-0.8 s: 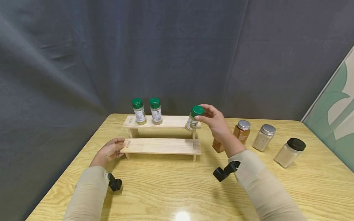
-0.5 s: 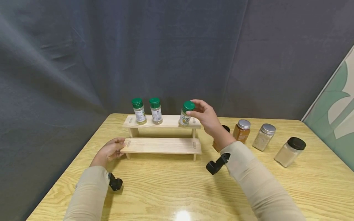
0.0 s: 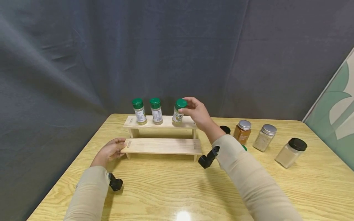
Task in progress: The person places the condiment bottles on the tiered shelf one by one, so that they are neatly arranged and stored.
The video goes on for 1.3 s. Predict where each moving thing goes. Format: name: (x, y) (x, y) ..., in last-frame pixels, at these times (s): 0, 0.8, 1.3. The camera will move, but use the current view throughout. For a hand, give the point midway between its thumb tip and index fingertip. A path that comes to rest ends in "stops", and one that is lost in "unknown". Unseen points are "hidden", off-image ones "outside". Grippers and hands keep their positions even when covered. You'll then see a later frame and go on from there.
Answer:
right hand: (184, 105) (178, 104) (176, 102)

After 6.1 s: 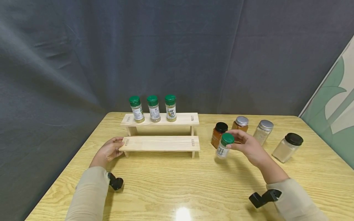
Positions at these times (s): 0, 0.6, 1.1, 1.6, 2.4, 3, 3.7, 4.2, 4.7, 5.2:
green-capped spice bottle with white label: (225, 145) (212, 134) (205, 122) (197, 115) (189, 111) (187, 109) stops
right hand: (230, 140) (217, 127) (210, 116) (202, 108) (192, 103) (191, 100) (189, 100) (194, 100) (209, 105) (234, 121)

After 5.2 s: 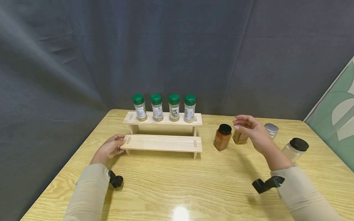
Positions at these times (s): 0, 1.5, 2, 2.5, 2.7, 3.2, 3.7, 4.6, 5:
black-lidded jar of pale powder: (295, 150) (295, 150) (291, 153) (291, 152) (290, 153) (292, 153) (286, 149) (260, 147) (245, 146)
right hand: (238, 123) (317, 142) (308, 146) (299, 147) (299, 147) (303, 146) (296, 144) (271, 141) (253, 137)

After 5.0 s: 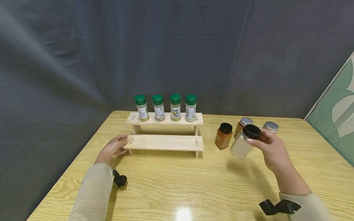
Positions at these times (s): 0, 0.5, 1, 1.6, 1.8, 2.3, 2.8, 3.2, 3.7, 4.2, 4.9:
black-lidded jar of pale powder: (244, 141) (222, 137) (204, 137) (188, 135) (183, 134) (174, 134) (162, 133) (154, 134) (147, 133) (142, 134) (139, 133)
right hand: (253, 135) (229, 131) (210, 132) (193, 128) (188, 128) (179, 127) (167, 127) (157, 128) (150, 128) (145, 129) (141, 126)

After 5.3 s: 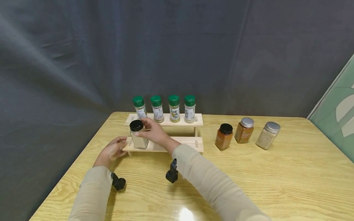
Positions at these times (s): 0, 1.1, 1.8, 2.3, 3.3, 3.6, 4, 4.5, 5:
right hand: (141, 126) (163, 134) (190, 138) (217, 139) (264, 134) (277, 132) (284, 128) (277, 127) (273, 128)

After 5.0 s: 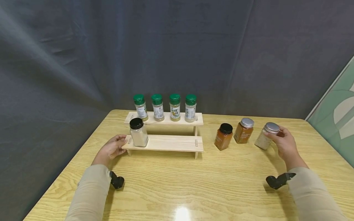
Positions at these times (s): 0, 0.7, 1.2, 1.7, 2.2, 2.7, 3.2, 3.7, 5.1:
silver-lidded jar of beige spice: (267, 136) (268, 136) (272, 138) (272, 138) (264, 137) (246, 136) (225, 134) (204, 135) (165, 135)
right hand: (273, 129) (272, 130) (278, 133) (280, 134) (273, 133) (252, 130) (229, 129) (207, 129) (167, 129)

